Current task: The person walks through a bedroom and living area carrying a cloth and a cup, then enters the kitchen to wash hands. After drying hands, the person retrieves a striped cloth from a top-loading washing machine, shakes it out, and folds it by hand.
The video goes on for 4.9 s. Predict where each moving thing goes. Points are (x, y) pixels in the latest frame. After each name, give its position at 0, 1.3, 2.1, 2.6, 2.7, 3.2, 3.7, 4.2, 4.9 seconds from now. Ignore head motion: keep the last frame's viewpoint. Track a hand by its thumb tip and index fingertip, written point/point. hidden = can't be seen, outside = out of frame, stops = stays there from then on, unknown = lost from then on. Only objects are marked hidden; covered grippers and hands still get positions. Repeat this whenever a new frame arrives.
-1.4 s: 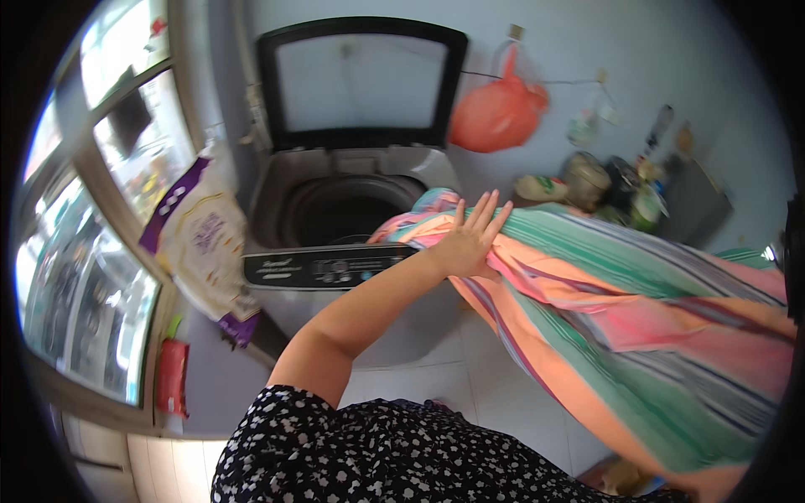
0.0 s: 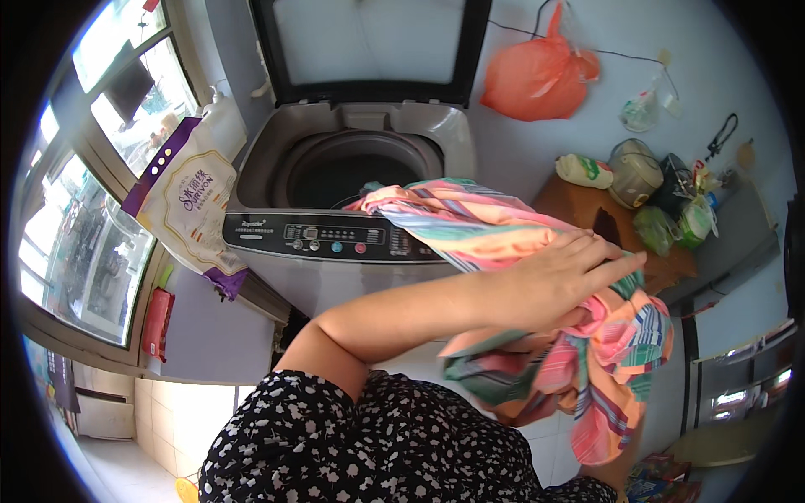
multicolored striped cloth: (560, 308) (582, 117) (636, 238) (629, 262) (628, 249) (680, 329) (651, 350) (668, 393) (549, 97)
left hand: (580, 314)/(636, 263) outside outside unknown
right hand: (602, 323)/(618, 293) (625, 333)/(625, 330) (636, 425)/(642, 417) outside (596, 489)/(600, 489) (641, 318)/(652, 303) (637, 310)/(651, 296) (662, 403)/(677, 392) (583, 63)/(591, 10)

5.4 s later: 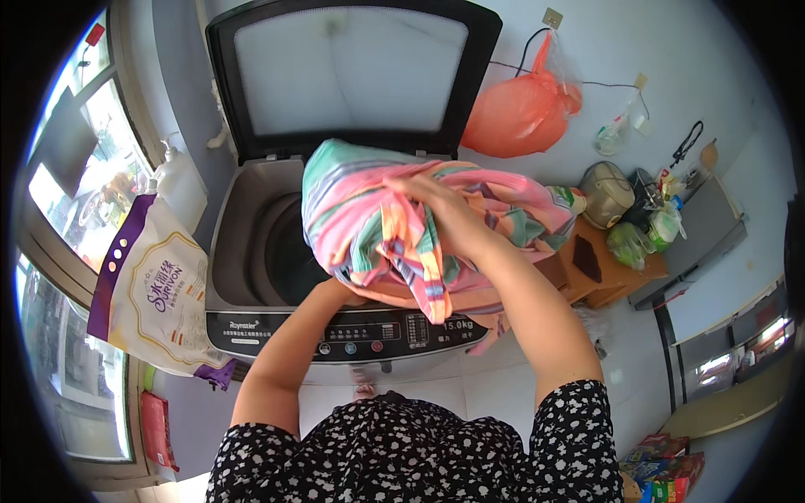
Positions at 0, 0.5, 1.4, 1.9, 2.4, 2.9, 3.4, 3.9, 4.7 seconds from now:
multicolored striped cloth: (421, 233) (469, 232) (448, 248) (442, 263) (438, 265) (444, 263) (443, 259) (441, 257) (424, 235)
left hand: (399, 276)/(404, 259) (427, 219)/(419, 160) (448, 230)/(451, 191) (437, 246)/(435, 217) (434, 239)/(436, 214) (423, 256)/(429, 225) (409, 281)/(418, 244) (402, 282)/(410, 240) (571, 380)/(571, 378)
right hand: (406, 223)/(389, 184) (566, 200)/(556, 159) (474, 191)/(483, 168) (491, 244)/(498, 239) (496, 243)/(488, 244) (469, 286)/(494, 276) (472, 285)/(494, 276) (472, 306)/(484, 288) (570, 452)/(576, 443)

